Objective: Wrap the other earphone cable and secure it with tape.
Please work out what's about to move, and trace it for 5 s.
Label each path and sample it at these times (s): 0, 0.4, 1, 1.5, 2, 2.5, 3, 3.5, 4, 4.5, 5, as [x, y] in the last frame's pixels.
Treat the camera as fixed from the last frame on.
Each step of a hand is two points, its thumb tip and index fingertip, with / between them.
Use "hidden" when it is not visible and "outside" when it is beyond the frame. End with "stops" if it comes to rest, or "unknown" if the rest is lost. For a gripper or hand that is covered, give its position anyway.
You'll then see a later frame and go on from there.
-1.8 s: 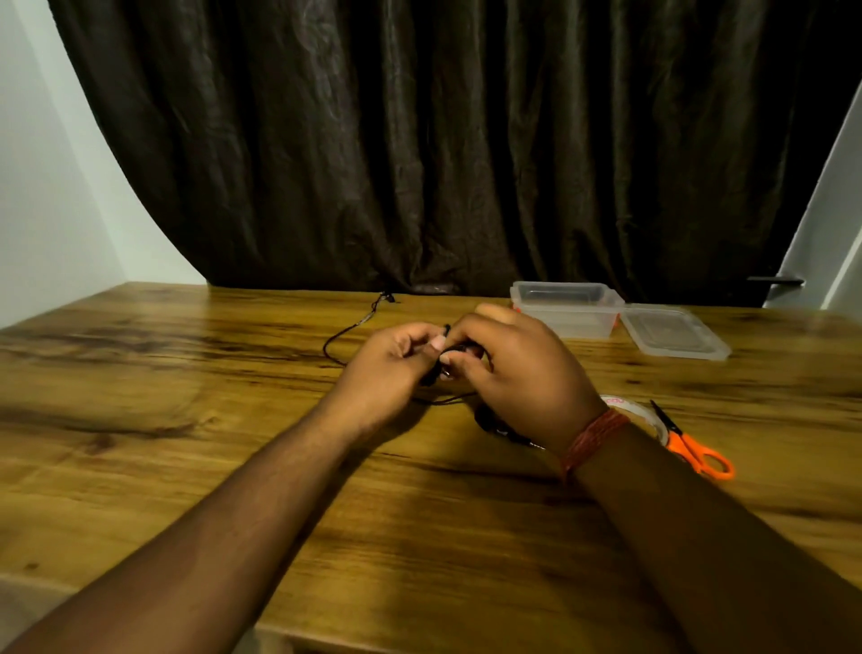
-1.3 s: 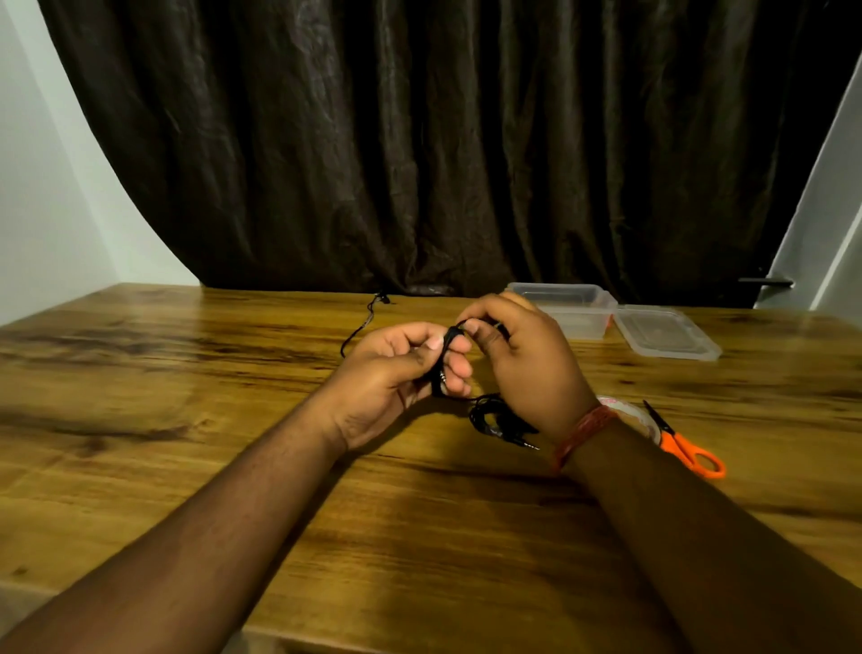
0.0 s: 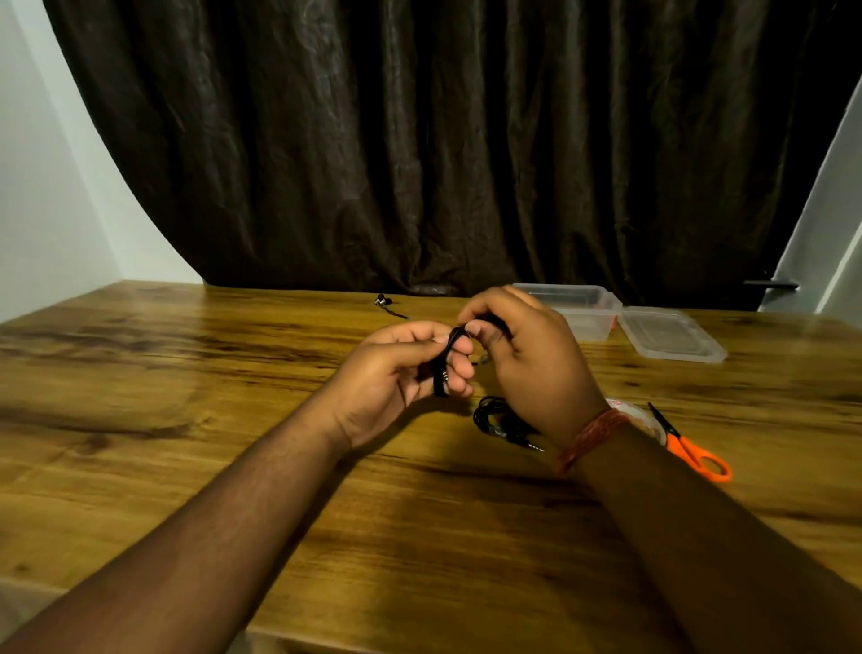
black earphones with silver remote: [443, 361] [415, 326] [429, 353] [441, 363] [417, 321] [416, 330] [441, 364] [414, 321] [410, 318] [406, 327] [434, 371]
left hand: [448, 342]/[472, 349] [404, 301]/[437, 286] [432, 330]/[447, 344] [441, 336]/[460, 351] [406, 296]/[432, 280] [414, 311]/[439, 310] [441, 340]/[466, 356] [401, 300]/[436, 285] [394, 297]/[417, 282] [394, 298]/[409, 310] [435, 342]/[453, 353]
right hand: [479, 319]/[463, 321] [429, 368]/[425, 379] [440, 365]/[430, 348] [469, 320]/[456, 321] [424, 372]/[420, 382] [429, 356]/[423, 353] [470, 317]/[463, 317] [431, 350]/[419, 355] [420, 360]/[414, 349] [417, 395]/[410, 386] [448, 337]/[432, 324]

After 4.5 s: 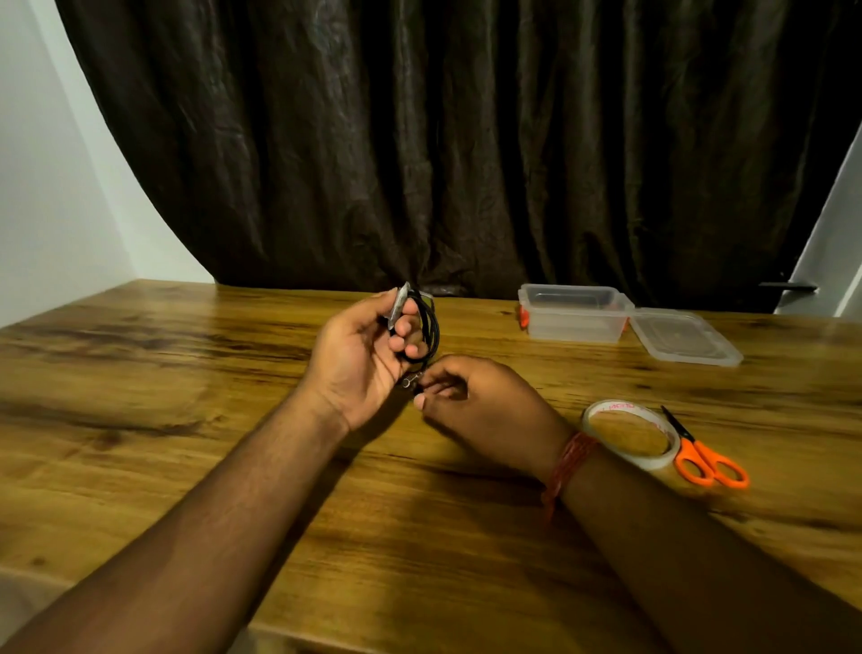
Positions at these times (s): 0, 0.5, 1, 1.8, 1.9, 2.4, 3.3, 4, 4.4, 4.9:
black earphones with silver remote: [416, 328] [444, 372] [444, 363] [443, 363] [445, 363] [449, 365] [450, 370] [453, 372] stops
left hand: [404, 298]/[419, 310] [445, 343]/[463, 354] [444, 325]/[443, 327] [440, 327]/[444, 326] [441, 328]/[445, 330] [440, 331]/[444, 333] [441, 324]/[455, 325] [442, 336]/[451, 333] [444, 330]/[453, 330] [440, 336]/[453, 338]
right hand: [426, 396]/[420, 386] [458, 338]/[442, 324] [460, 332]/[457, 327] [463, 331]/[455, 323] [462, 333]/[456, 325] [462, 336]/[458, 328] [462, 339]/[459, 333] [463, 342]/[460, 336] [465, 335]/[458, 329] [498, 311]/[490, 303]

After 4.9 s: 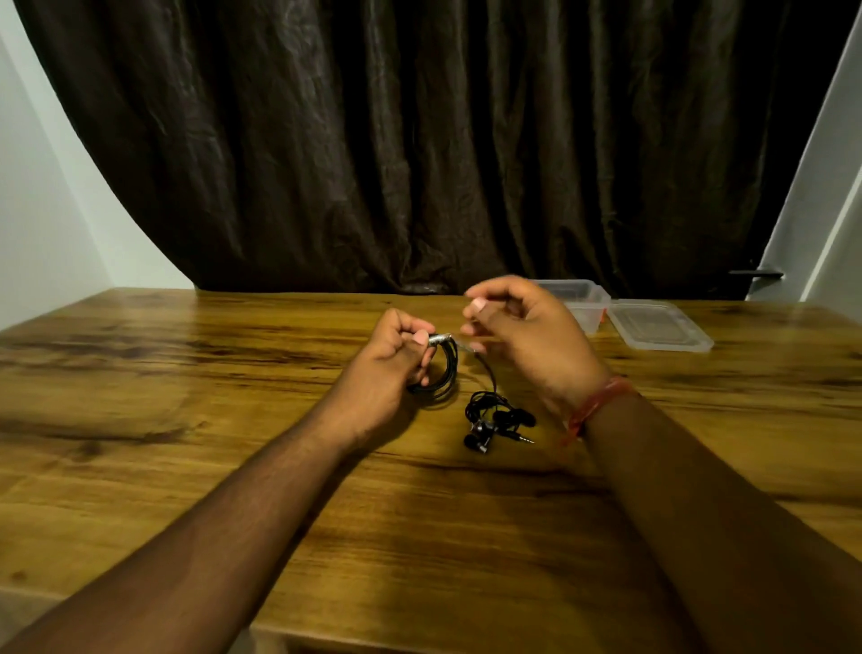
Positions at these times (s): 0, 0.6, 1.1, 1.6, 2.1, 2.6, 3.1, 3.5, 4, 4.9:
black earphones with silver remote: [438, 367] [438, 373] [438, 359] [423, 350] [416, 352] [416, 341] [415, 340] [408, 337] [396, 316] [410, 325]
roll of clear tape: [613, 416] [613, 416] [569, 400] [472, 350] [474, 347] [464, 337] [475, 357] [471, 347] [468, 348] [429, 400]
left hand: [420, 333]/[433, 334] [417, 343]/[447, 348] [443, 351]/[457, 350] [448, 349]/[448, 332] [442, 342]/[443, 343] [431, 323]/[436, 330] [412, 323]/[416, 326] [402, 317]/[409, 326] [384, 297]/[393, 307] [398, 304]/[403, 318]
right hand: [475, 307]/[466, 299] [670, 359]/[661, 362] [570, 408]/[575, 409] [477, 376]/[479, 374] [484, 367]/[484, 367] [491, 344]/[475, 337] [496, 342]/[500, 373] [496, 358]/[489, 369] [494, 368]/[484, 374] [446, 435]/[436, 417]

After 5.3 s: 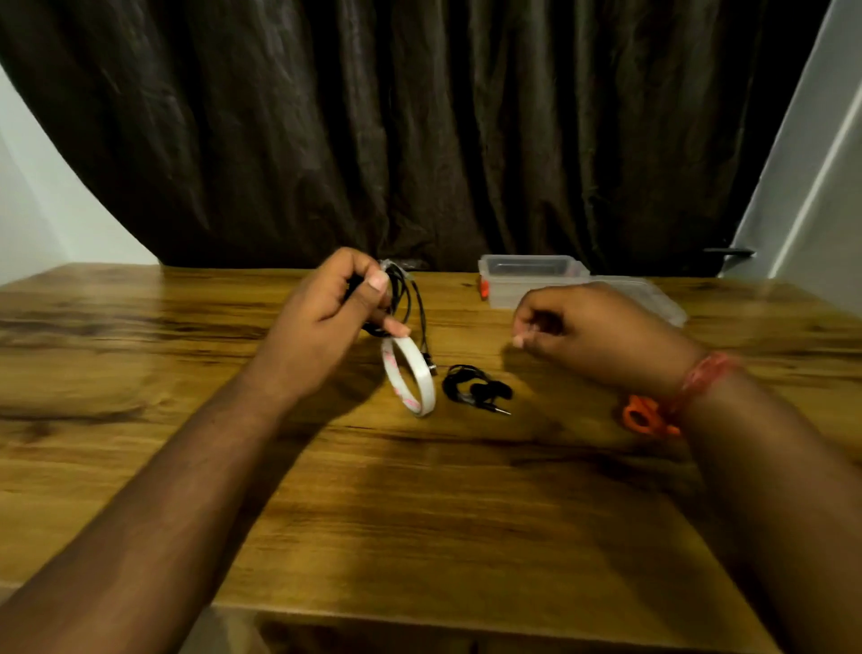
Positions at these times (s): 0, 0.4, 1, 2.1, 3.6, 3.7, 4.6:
black earphones with silver remote: [393, 297] [401, 301] [392, 300] [396, 303] [394, 301] [394, 298] [359, 276]
roll of clear tape: [408, 375] [415, 384] [393, 384] [414, 383] [400, 384] [396, 383] [465, 342]
orange-handled scissors: [646, 413] [648, 413] [608, 399] [459, 347] hidden [657, 412] [657, 412]
left hand: [380, 275]/[385, 286] [386, 278]/[396, 290] [379, 276]/[386, 291] [382, 282]/[390, 291] [384, 278]/[391, 294] [385, 277]/[389, 293] [338, 247]/[349, 263]
right hand: [527, 346]/[528, 344] [632, 414]/[666, 412] [621, 411]/[638, 408] [470, 375]/[485, 353] unknown

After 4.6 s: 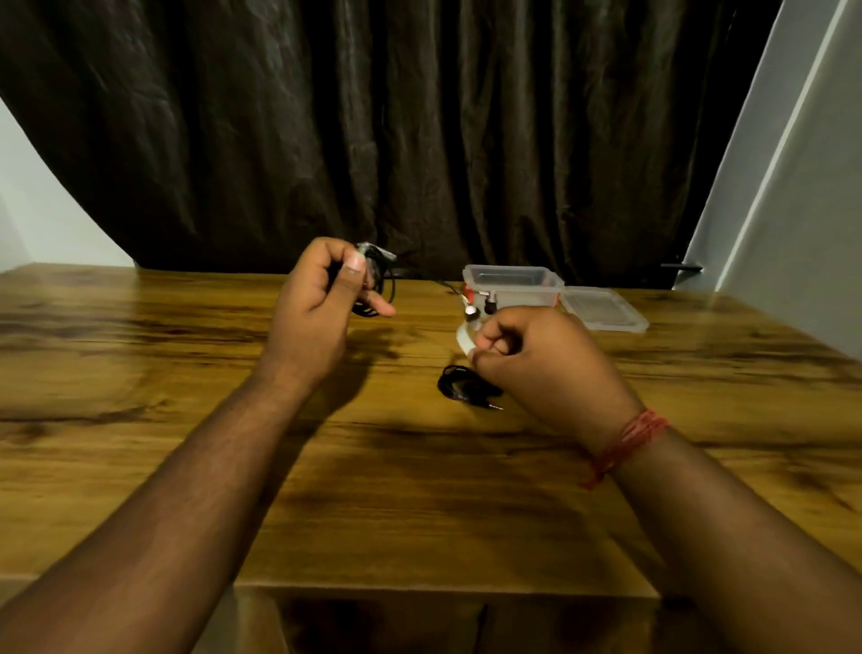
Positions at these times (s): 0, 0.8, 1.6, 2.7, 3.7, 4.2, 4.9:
black earphones with silver remote: [372, 279] [356, 276] [408, 322] [409, 326] [419, 349] stops
roll of clear tape: [473, 338] [534, 394] [550, 390] stops
left hand: [353, 252]/[363, 267] [336, 245]/[348, 259] [398, 292]/[400, 306] [403, 301]/[407, 312] [411, 320]/[421, 323] [416, 316]/[421, 330] [408, 313]/[417, 327]
right hand: [477, 357]/[481, 361] [528, 401]/[536, 404] [423, 289]/[418, 293] [436, 320]/[438, 317] [441, 322]/[431, 321] [443, 324]/[437, 320] [445, 317]/[438, 309]

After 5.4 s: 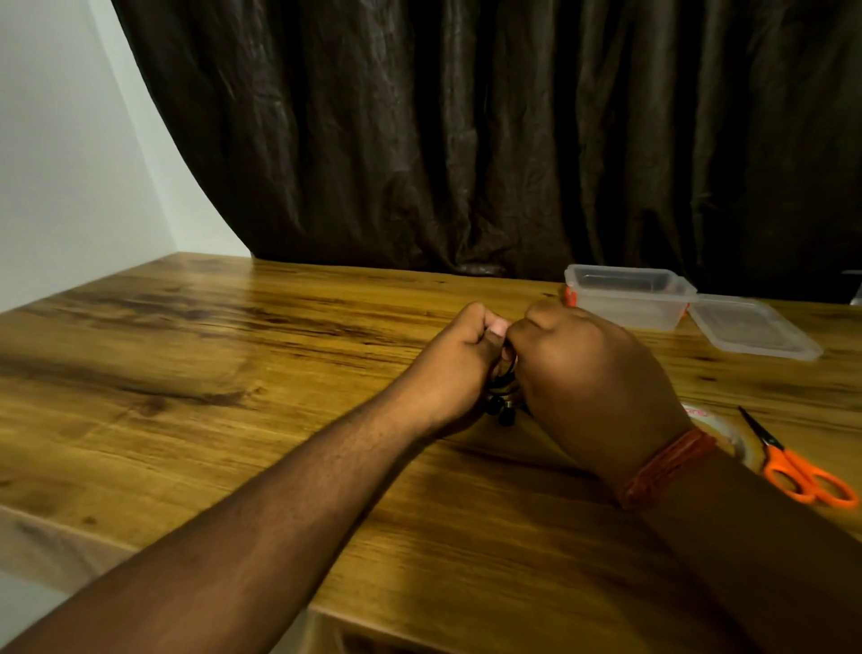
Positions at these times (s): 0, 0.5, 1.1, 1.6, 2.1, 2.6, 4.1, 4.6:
black earphones with silver remote: [504, 369] [490, 368] [517, 344] [537, 353] stops
left hand: [507, 318]/[510, 342] [492, 335]/[509, 331] [506, 305]/[515, 310] [526, 324]/[539, 311] [523, 324]/[534, 301] [526, 327]/[531, 312] [540, 339]/[548, 339] [540, 342]/[542, 333]
right hand: [523, 353]/[517, 349] [517, 380]/[513, 351] [566, 289]/[555, 282] [541, 352]/[531, 331] [534, 355]/[530, 340] [520, 360]/[526, 350] [547, 334]/[538, 336] [540, 328]/[541, 332]

